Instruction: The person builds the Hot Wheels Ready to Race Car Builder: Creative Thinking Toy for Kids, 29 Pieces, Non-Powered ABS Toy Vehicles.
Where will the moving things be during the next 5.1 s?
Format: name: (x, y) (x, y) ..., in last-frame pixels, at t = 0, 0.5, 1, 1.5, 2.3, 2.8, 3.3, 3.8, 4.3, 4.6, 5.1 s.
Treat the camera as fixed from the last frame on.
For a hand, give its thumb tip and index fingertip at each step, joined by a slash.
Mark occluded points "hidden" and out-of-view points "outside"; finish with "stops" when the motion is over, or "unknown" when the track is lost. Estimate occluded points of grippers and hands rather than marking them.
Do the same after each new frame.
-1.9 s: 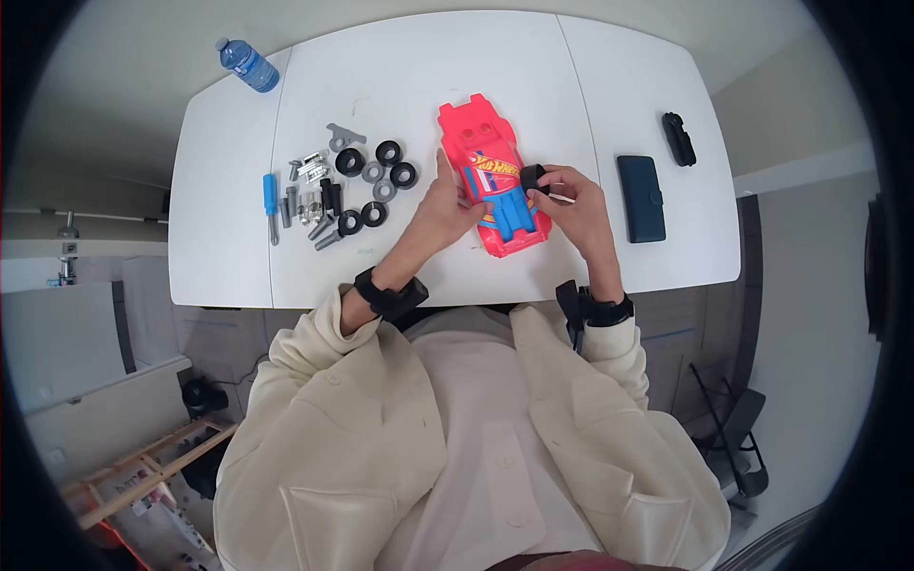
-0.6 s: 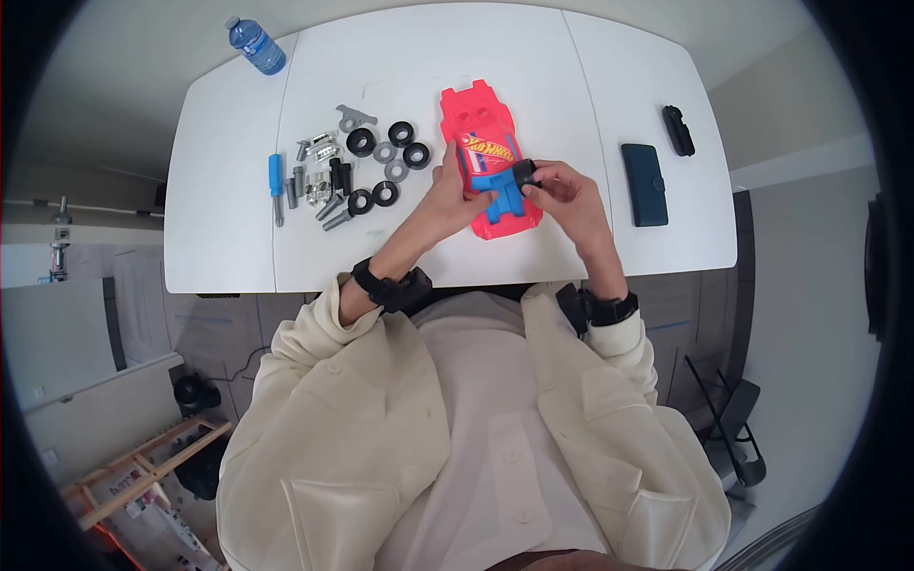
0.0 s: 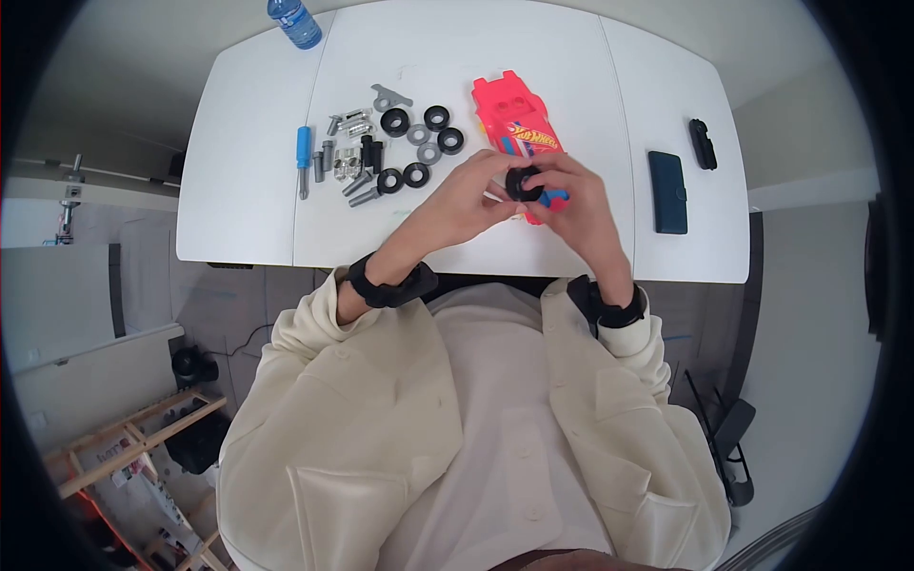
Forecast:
red toy car body: (523, 137) (523, 137) (523, 137) (523, 135) (550, 165) (572, 166) (572, 166) (542, 170) stops
large black tire: (524, 183) (420, 165) (398, 150) stops
chrome exhaust pipes piece: (354, 123) (354, 123) (354, 123) (360, 122) (449, 137) (556, 196) (609, 172) (595, 175) stops
chrome engine block: (347, 163) (347, 163) (347, 163) (347, 163) (347, 163) (347, 163) (347, 163) (347, 163) (349, 167) (351, 158) (450, 139)
left hand: (515, 205)/(528, 159) (427, 188)/(421, 179) (397, 162)/(390, 155) (356, 119)/(357, 111) (439, 134)/(442, 118) (559, 193)/(550, 169) (543, 172)/(549, 144) (483, 205)/(510, 170) (338, 155)/(328, 153) (356, 156)/(344, 156) (448, 156)/(452, 134)
right hand: (526, 199)/(532, 178) (479, 214)/(483, 193) (517, 200)/(517, 183) (525, 200)/(556, 143) (586, 202)/(574, 137) (568, 203)/(570, 176) (612, 170)/(615, 153) (598, 176)/(595, 163) (596, 177)/(590, 162) (595, 178)/(592, 163) (601, 177)/(600, 162)

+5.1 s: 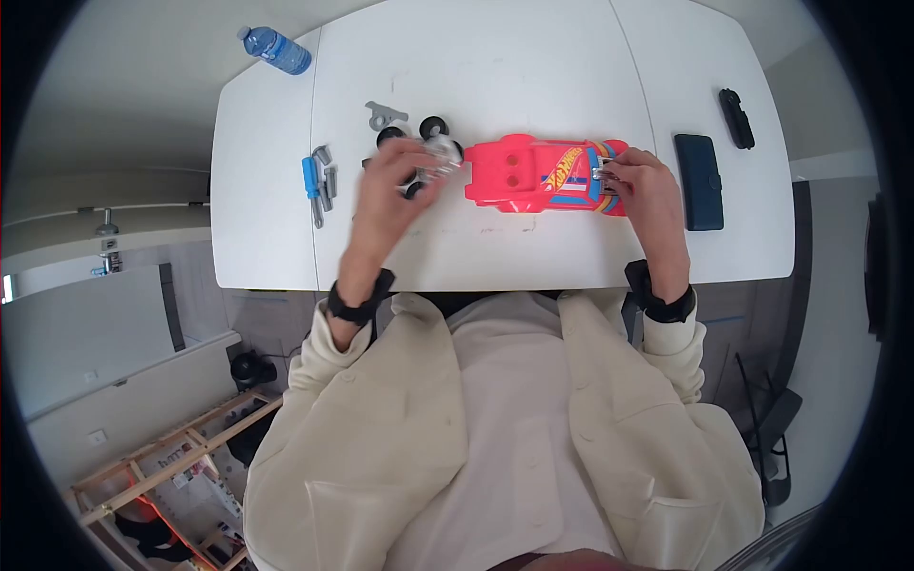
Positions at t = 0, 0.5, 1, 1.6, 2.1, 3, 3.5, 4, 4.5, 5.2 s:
chrome engine block: (441, 157) (514, 169) (511, 177) stops
gray plastic bolt: (364, 209) (364, 209) (363, 207) (361, 205) (462, 166) (500, 155) (501, 159) (501, 164) stops
left hand: (437, 180)/(436, 158) (517, 188)/(521, 140) (414, 167)/(411, 142) (361, 206)/(358, 191) (481, 169)/(483, 141) (489, 157)/(506, 141) (504, 169)/(516, 157) (514, 179)/(517, 163) (489, 168)/(504, 153) (370, 224)/(362, 208)

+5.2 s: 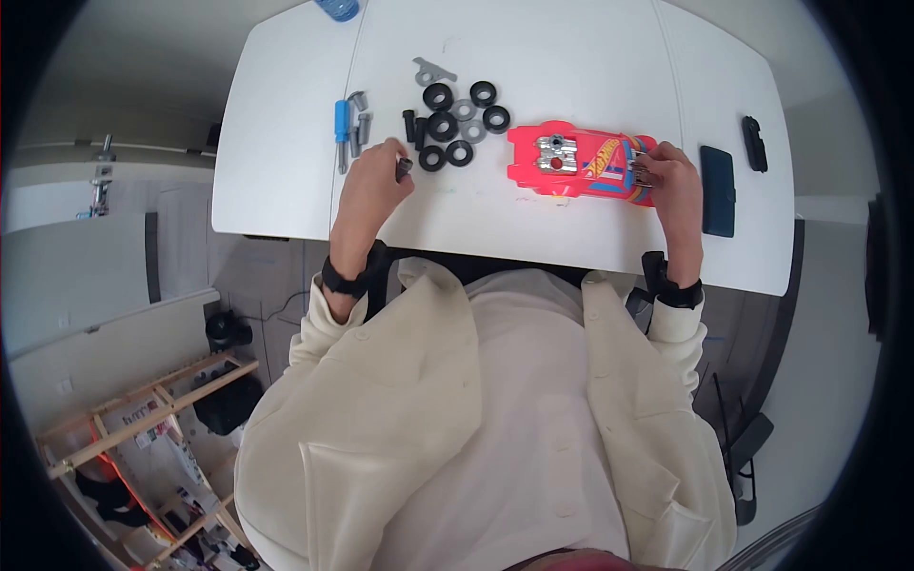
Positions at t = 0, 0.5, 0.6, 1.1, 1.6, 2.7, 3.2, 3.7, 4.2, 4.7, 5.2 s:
large black tire: (437, 97) (437, 97) (437, 97) (437, 97) (437, 97) (437, 97) (437, 97) (440, 98) (587, 160) (648, 143) (629, 126)
chrome exhaust pipes piece: (637, 168) (635, 170) (633, 169) (634, 170) (634, 169) (635, 184) (610, 203) (604, 207) (586, 216) stops
gray plastic bolt: (403, 167) (553, 148) (554, 149) (558, 159) (556, 153) (587, 110) stops
left hand: (403, 175)/(397, 157) (563, 158)/(559, 137) (554, 156)/(553, 137) (555, 176)/(566, 152) (547, 157)/(561, 146) (509, 128)/(531, 119) (428, 107)/(435, 95) (444, 104)/(438, 95) (590, 178)/(580, 151) (591, 182)/(592, 138) (580, 184)/(587, 116)
right hand: (653, 168)/(642, 153) (651, 171)/(644, 159) (649, 171)/(643, 160) (650, 170)/(643, 159) (649, 169)/(641, 160) (643, 179)/(641, 171) (610, 205)/(621, 206) (626, 187)/(633, 195) (594, 183)/(597, 134) (643, 138)/(653, 143) (635, 122)/(634, 119)

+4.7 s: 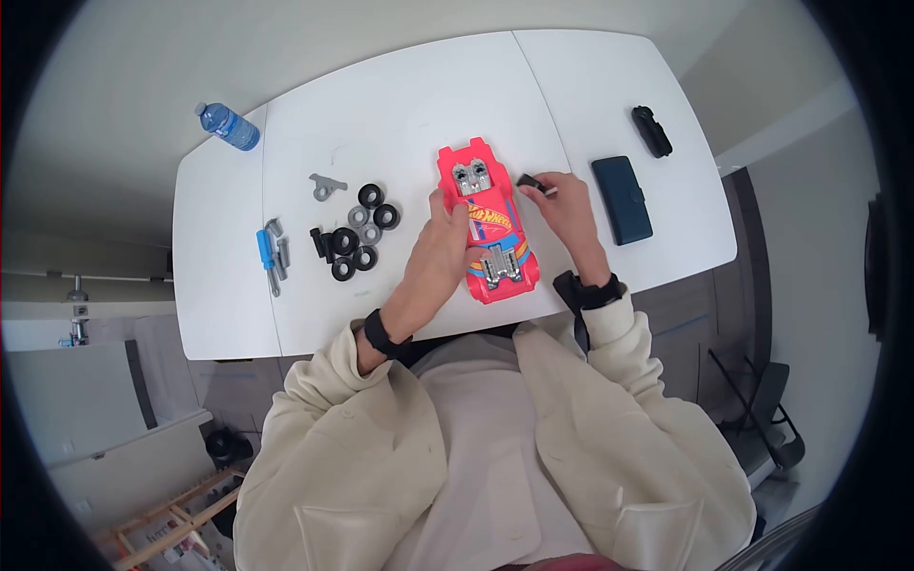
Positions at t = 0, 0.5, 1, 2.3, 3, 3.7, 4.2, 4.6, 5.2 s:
red toy car body: (486, 218) (480, 219) (471, 228) (470, 237) (470, 237) (476, 237) stops
large black tire: (344, 241) (344, 241) (344, 241) (344, 241) (346, 238) (406, 221) (437, 214) stops
large black tire: (531, 186) (509, 176) (497, 183) (502, 192) (507, 199) hidden hidden hidden hidden
left hand: (479, 247)/(466, 208) (471, 252)/(456, 190) (451, 240)/(421, 191) (404, 226)/(397, 192) (345, 244)/(340, 236) (406, 227)/(399, 224) (428, 217)/(430, 216) (431, 218)/(438, 214) (343, 220)/(338, 211)
right hand: (522, 184)/(536, 183) (512, 171)/(513, 167) (499, 187)/(502, 183) (492, 208)/(505, 181) (469, 210)/(514, 171) (481, 207)/(514, 177) (483, 209)/(509, 180) (480, 211)/(503, 186) (510, 195)/(525, 173)

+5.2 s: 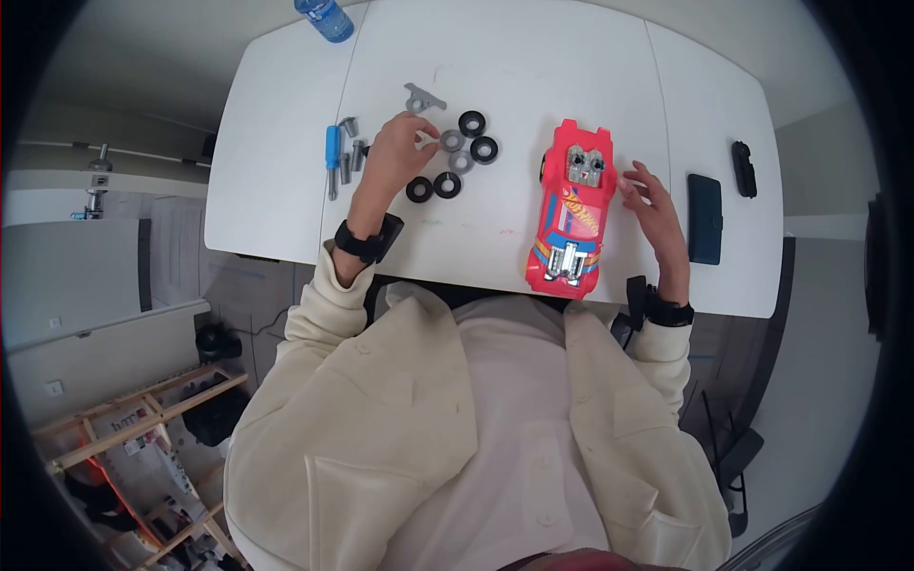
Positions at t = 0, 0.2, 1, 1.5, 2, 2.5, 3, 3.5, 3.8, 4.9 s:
small black tire: (418, 190) (418, 190) hidden hidden (528, 155) (534, 160) (539, 160) stops
small black tire: (447, 184) (447, 184) (451, 188) (586, 222) (646, 190) (637, 184) (620, 177) (624, 184) (623, 188) (619, 181)
left hand: (437, 140)/(434, 129) (430, 172)/(428, 155) (457, 199)/(447, 170) (578, 229)/(610, 179) (534, 171)/(534, 141) (531, 173)/(541, 145) (535, 175)/(552, 144) (539, 174)/(548, 152) (541, 173)/(552, 148) (537, 170)/(544, 152)
right hand: (618, 176)/(631, 160) (625, 180)/(642, 160) (623, 202)/(629, 177) (563, 226)/(568, 197) (629, 186)/(636, 171) (625, 184)/(632, 167) (621, 180)/(619, 163) (619, 199)/(622, 170) (617, 204)/(620, 173) (614, 193)/(618, 163)

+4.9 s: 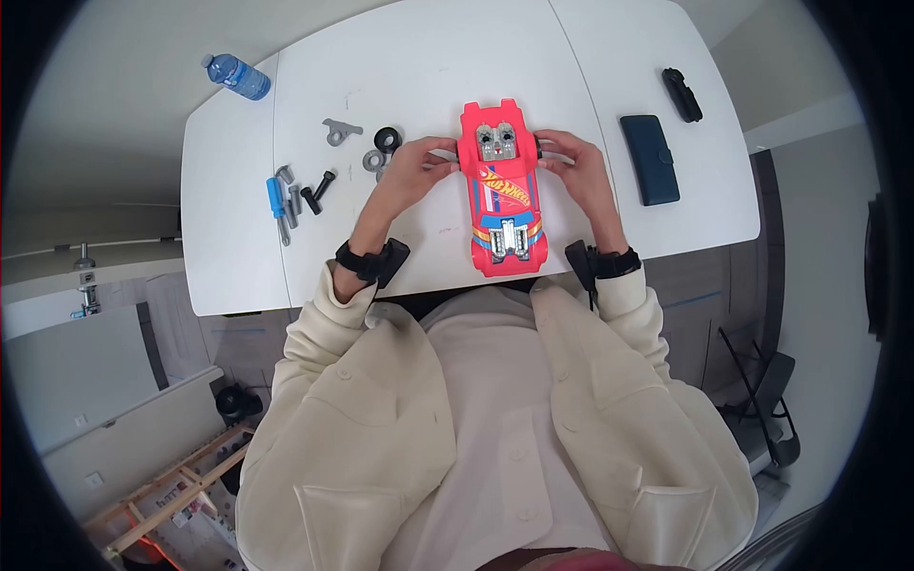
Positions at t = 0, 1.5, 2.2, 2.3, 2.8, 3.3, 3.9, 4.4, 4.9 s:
black plastic bolt: (311, 201) hidden hidden hidden (435, 214) (442, 187) (449, 160) (450, 160) (456, 162)
black plastic bolt: (323, 184) (323, 184) (339, 191) (343, 196) (464, 205) (575, 143) (545, 151) (545, 147) hidden
left hand: (454, 163)/(458, 143) (319, 193)/(309, 179) (332, 203)/(323, 201) (336, 205)/(326, 203) (449, 228)/(443, 211) (448, 159)/(449, 145) (487, 161)/(460, 139) stops
right hand: (540, 161)/(535, 130) (558, 155)/(555, 130) (532, 161)/(521, 147) (503, 179)/(489, 163) (452, 219)/(445, 192) (581, 146)/(574, 130) (544, 142)/(532, 131) (548, 132)/(541, 131) (555, 134)/(550, 130)

